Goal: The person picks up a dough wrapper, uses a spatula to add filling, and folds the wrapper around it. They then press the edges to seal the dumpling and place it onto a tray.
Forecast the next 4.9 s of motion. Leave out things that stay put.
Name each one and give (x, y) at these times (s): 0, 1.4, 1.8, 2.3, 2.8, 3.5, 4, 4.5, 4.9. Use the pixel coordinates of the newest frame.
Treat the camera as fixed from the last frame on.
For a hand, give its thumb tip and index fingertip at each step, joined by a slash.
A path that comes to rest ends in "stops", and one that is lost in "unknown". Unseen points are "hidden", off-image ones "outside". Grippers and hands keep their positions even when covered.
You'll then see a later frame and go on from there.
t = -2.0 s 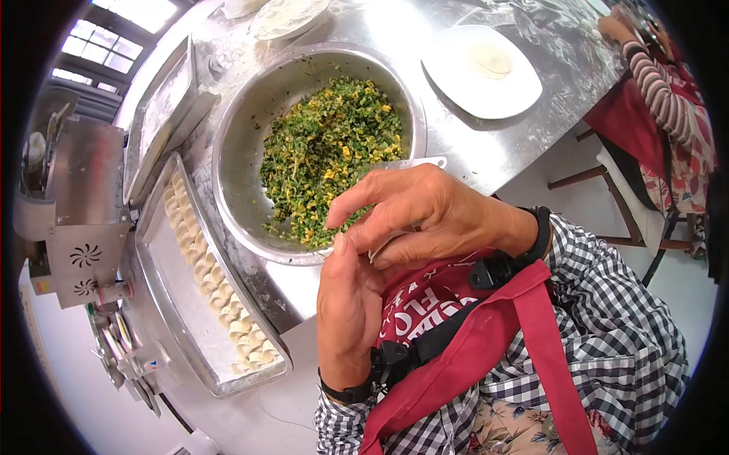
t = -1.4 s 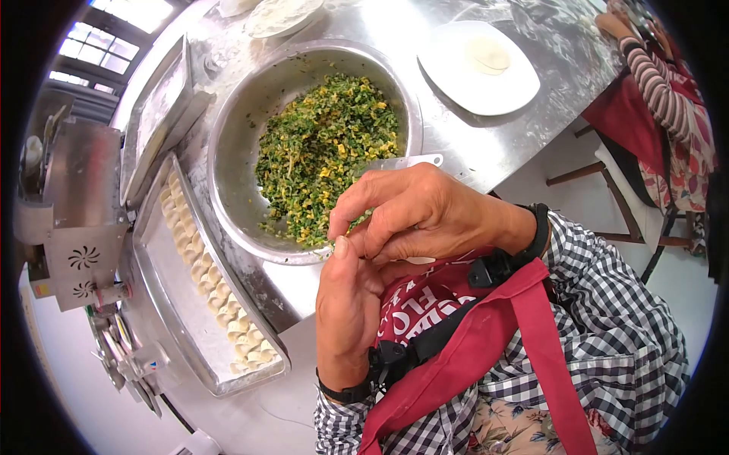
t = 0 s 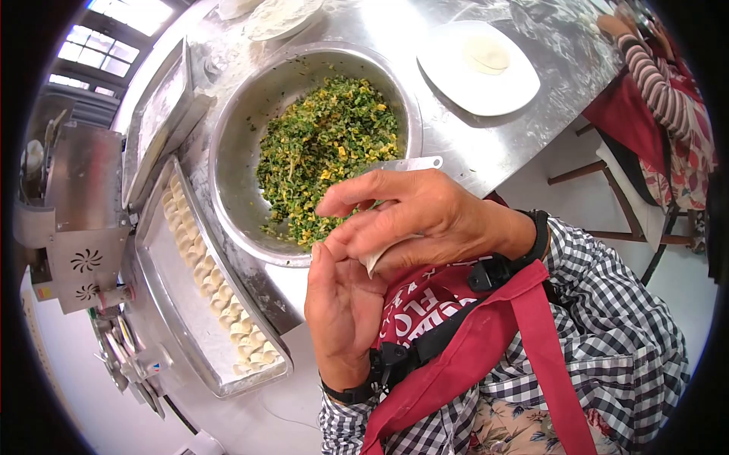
pleated dumpling: (379, 250) (356, 255) (352, 246) (352, 252) (361, 248) (376, 246) (388, 245) (383, 246) (391, 263)
left hand: (305, 244)/(362, 209) (294, 236)/(328, 204) (295, 240)/(329, 207) (298, 237)/(327, 201) (300, 241)/(338, 206) (312, 243)/(361, 210) (314, 248)/(371, 207) (325, 237)/(383, 204) (338, 238)/(387, 209)
right hand: (380, 266)/(360, 256) (359, 279)/(341, 239) (346, 267)/(335, 231) (347, 272)/(338, 243) (361, 260)/(344, 231) (380, 257)/(351, 232) (390, 262)/(359, 235) (394, 276)/(385, 264) (402, 274)/(384, 266)

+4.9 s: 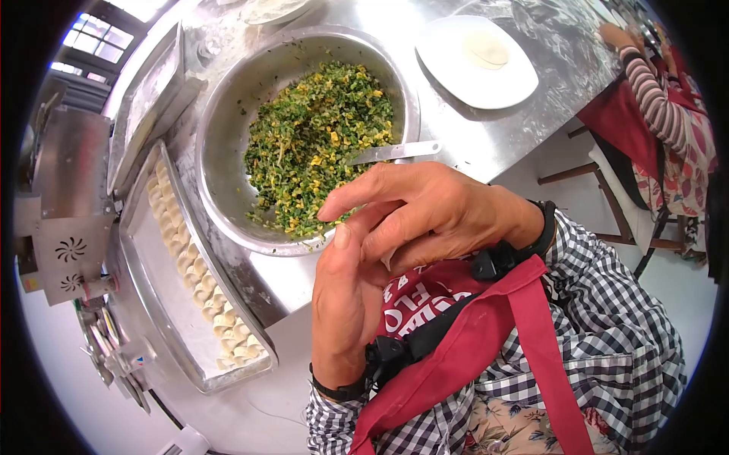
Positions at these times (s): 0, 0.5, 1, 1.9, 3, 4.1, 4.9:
pleated dumpling: (386, 253) (385, 246) (386, 235) (372, 248) (195, 334) (215, 346) hidden
left hand: (330, 223)/(383, 195) (344, 218)/(385, 192) (323, 221)/(387, 192) (289, 227)/(350, 187) (194, 339)/(187, 320) (211, 352)/(210, 338) (256, 307)/(250, 284)
right hand: (398, 264)/(380, 255) (398, 277)/(397, 264) (397, 261)/(388, 249) (367, 262)/(356, 233) (394, 230)/(377, 216) (388, 224)/(379, 219) (482, 72)/(474, 62)

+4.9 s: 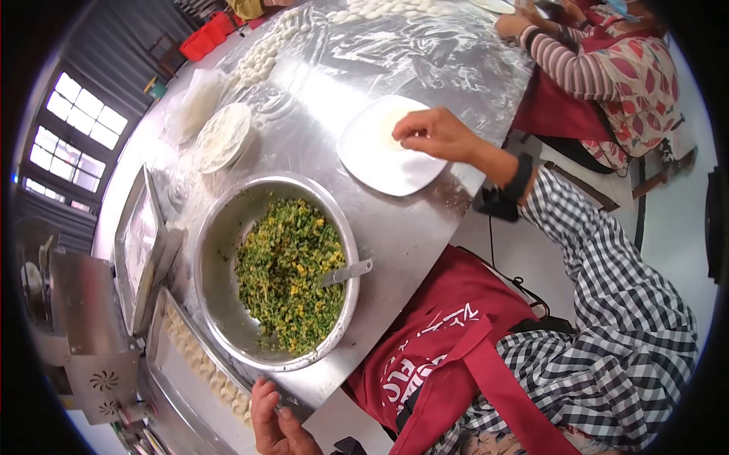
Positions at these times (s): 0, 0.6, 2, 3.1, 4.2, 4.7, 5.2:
round dough wrapper: (395, 131) (397, 133) (398, 135) (288, 346) (275, 387) stops
flat metal spatula: (347, 273) (347, 273) (347, 273) (347, 273) (281, 305) (287, 312) (283, 302)
left hand: (283, 407)/(274, 391) (305, 384)/(299, 362) (298, 374)/(298, 364) (256, 351)/(276, 316) (256, 395)/(253, 374) stops
right hand: (409, 143)/(399, 137) (383, 122)/(381, 123) (406, 121)/(402, 124) (345, 313)/(312, 292) (287, 312)/(277, 308) (285, 313)/(286, 310) (274, 295)/(278, 293)

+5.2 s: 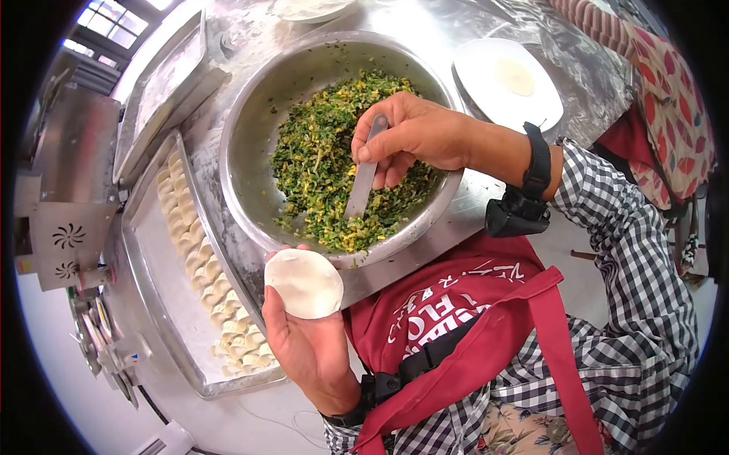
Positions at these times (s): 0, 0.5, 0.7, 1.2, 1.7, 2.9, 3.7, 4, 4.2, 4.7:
round dough wrapper: (304, 283) (304, 282) (303, 282) (302, 281) (319, 240) (330, 223) (336, 220) (337, 221) (339, 219) (276, 258)
flat metal spatula: (367, 167) (346, 191) (356, 185) (362, 166) (379, 117) (398, 192) (389, 223) (395, 218) (389, 235) (396, 193)
left hand: (266, 291)/(273, 253) (265, 288)/(274, 254) (266, 288)/(274, 254) (264, 287)/(274, 252) (273, 246)/(288, 209) (294, 227)/(309, 192) (300, 225)/(315, 189) (297, 227)/(315, 192) (297, 226)/(317, 189) (240, 270)/(255, 227)
right hand: (360, 154)/(359, 156) (350, 191)/(340, 190) (352, 183)/(349, 183) (356, 151)/(355, 152) (385, 92)/(379, 93) (446, 211)/(440, 201) (439, 237)/(432, 229) (446, 234)/(441, 224) (436, 248)/(430, 242) (421, 190)/(412, 182)

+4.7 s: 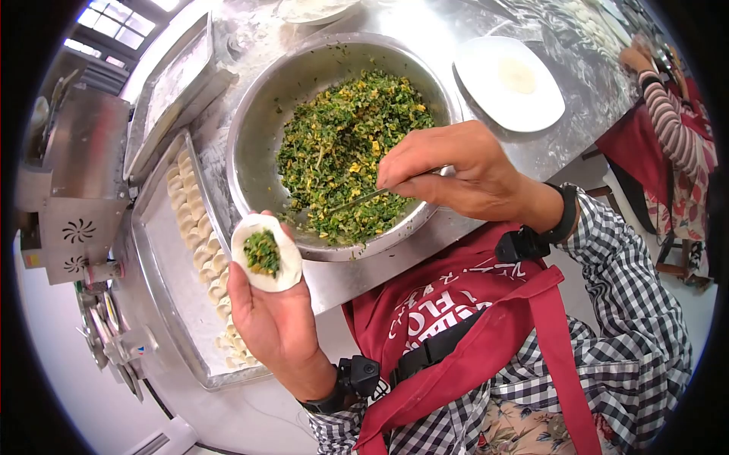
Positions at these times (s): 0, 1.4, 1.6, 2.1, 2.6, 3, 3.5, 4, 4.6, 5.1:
round dough wrapper: (267, 253) hidden (280, 260) (308, 242) (320, 226) (328, 225) (339, 223) (331, 226) (353, 233) (389, 234)
flat metal spatula: (382, 191) (364, 170) (364, 166) (361, 137) (358, 232) (385, 194) (380, 178) (400, 132) (409, 188) hidden
right hand: (403, 188)/(394, 180) (358, 157)/(357, 158) (360, 151)/(358, 150) (367, 115)/(364, 116) (408, 255)/(397, 245) (419, 171)/(404, 167) (403, 144)/(391, 147) (436, 105)/(421, 111) (437, 226)/(428, 201) (415, 243)/(421, 231)

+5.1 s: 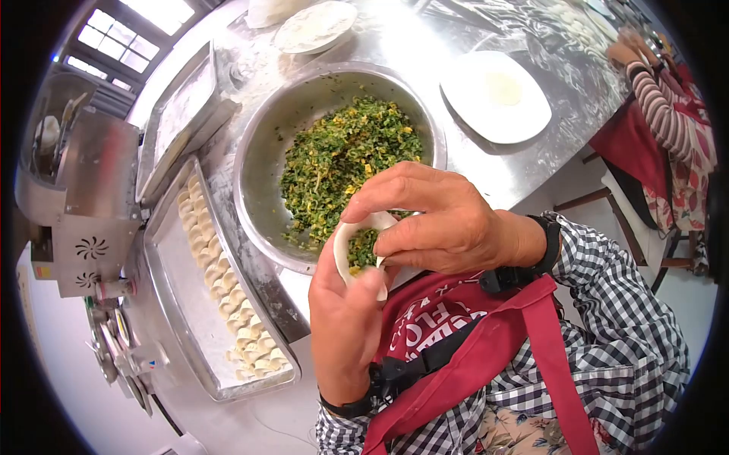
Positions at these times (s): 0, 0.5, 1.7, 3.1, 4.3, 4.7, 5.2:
round dough wrapper: (362, 250) (363, 272) (377, 266) (360, 244) (360, 258) (363, 271) (371, 262)
left hand: (367, 264)/(359, 214) (378, 269)/(367, 230) (411, 283)/(374, 232) (383, 251)/(340, 217) (392, 257)/(340, 217) (390, 267)/(347, 226) (404, 261)/(358, 215)
right hand: (386, 257)/(389, 246) (383, 264)/(393, 254) (405, 292)/(395, 261) (392, 235)/(389, 212) (386, 256)/(387, 228) (383, 255)/(388, 240) (398, 249)/(399, 240)

